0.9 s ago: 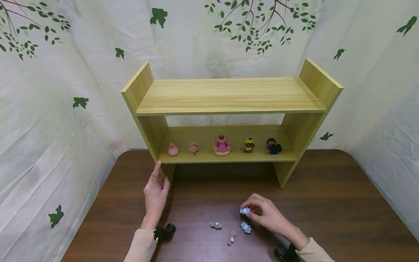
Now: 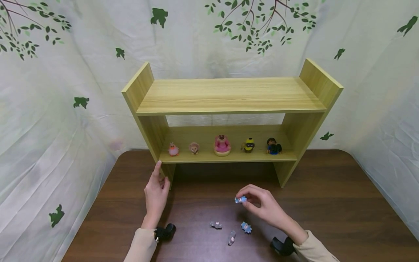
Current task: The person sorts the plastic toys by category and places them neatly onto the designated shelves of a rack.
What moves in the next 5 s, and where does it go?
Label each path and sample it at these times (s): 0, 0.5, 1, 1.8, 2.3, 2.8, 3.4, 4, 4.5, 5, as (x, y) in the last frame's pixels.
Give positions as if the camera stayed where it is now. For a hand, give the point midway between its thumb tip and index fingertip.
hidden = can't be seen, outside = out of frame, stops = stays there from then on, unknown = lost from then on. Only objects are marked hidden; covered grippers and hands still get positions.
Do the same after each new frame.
small blue figurine: (241, 200) (239, 194) (237, 187) (230, 169) (228, 155) (223, 141) (215, 126) (206, 111) (197, 104) (187, 95)
right hand: (232, 200) (231, 194) (229, 187) (223, 168) (220, 155) (215, 140) (208, 124) (197, 109) (187, 101) (177, 92)

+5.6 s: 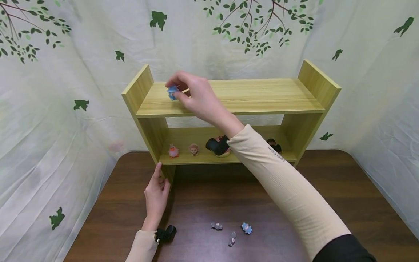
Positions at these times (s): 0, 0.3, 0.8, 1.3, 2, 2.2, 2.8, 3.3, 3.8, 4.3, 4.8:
right hand: (164, 90) (162, 91) (163, 94) (167, 91) (184, 97) (192, 102) (213, 116) (223, 134) (229, 152) (231, 169) (230, 178)

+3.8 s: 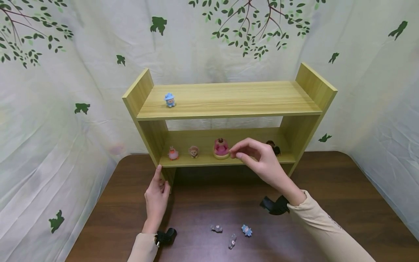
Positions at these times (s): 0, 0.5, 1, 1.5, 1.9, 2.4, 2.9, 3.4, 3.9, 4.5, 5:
small gray figurine: (217, 229) (217, 229) (217, 229) (217, 229) (217, 229) (217, 229) (217, 229) (216, 228) (216, 229) (218, 222) (224, 213)
right hand: (228, 154) (230, 170) (230, 180) (224, 193) (220, 204) (217, 214) (212, 225) (209, 229) (209, 227) (212, 219) (215, 211)

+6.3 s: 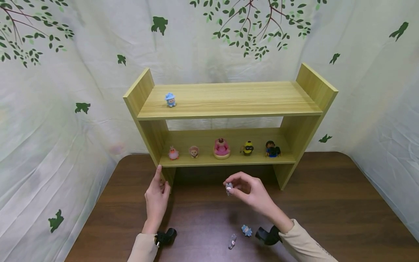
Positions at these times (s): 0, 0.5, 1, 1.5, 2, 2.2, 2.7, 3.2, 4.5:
small gray figurine: (229, 188) (228, 178) (227, 170) (225, 157) (224, 143) (223, 137) (219, 122) (213, 111) (195, 94)
right hand: (222, 187) (222, 177) (221, 169) (218, 155) (218, 142) (217, 136) (212, 120) (206, 110) (188, 91)

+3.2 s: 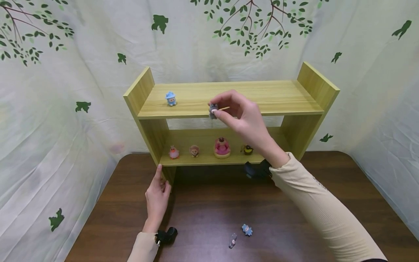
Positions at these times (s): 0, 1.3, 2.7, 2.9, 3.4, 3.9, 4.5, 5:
small gray figurine: (213, 111) (196, 93) (200, 96) stops
right hand: (207, 109) (189, 90) (196, 93) (198, 92) (209, 93) (222, 102) (236, 116) (241, 134)

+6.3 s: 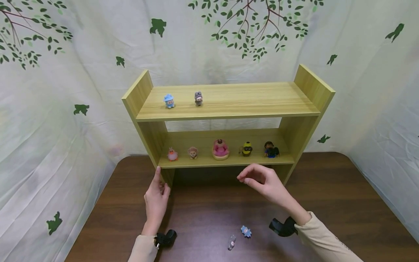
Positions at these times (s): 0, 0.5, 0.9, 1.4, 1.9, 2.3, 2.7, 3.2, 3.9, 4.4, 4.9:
small blue figurine: (246, 231) (246, 231) (246, 231) (246, 231) (245, 231) (245, 231) (243, 224) (242, 211) (242, 201) (244, 190) (246, 177)
right hand: (236, 178) (233, 191) (233, 200) (236, 216) (238, 230) (238, 232) (235, 224) (233, 211) (233, 201) (235, 189) (238, 176)

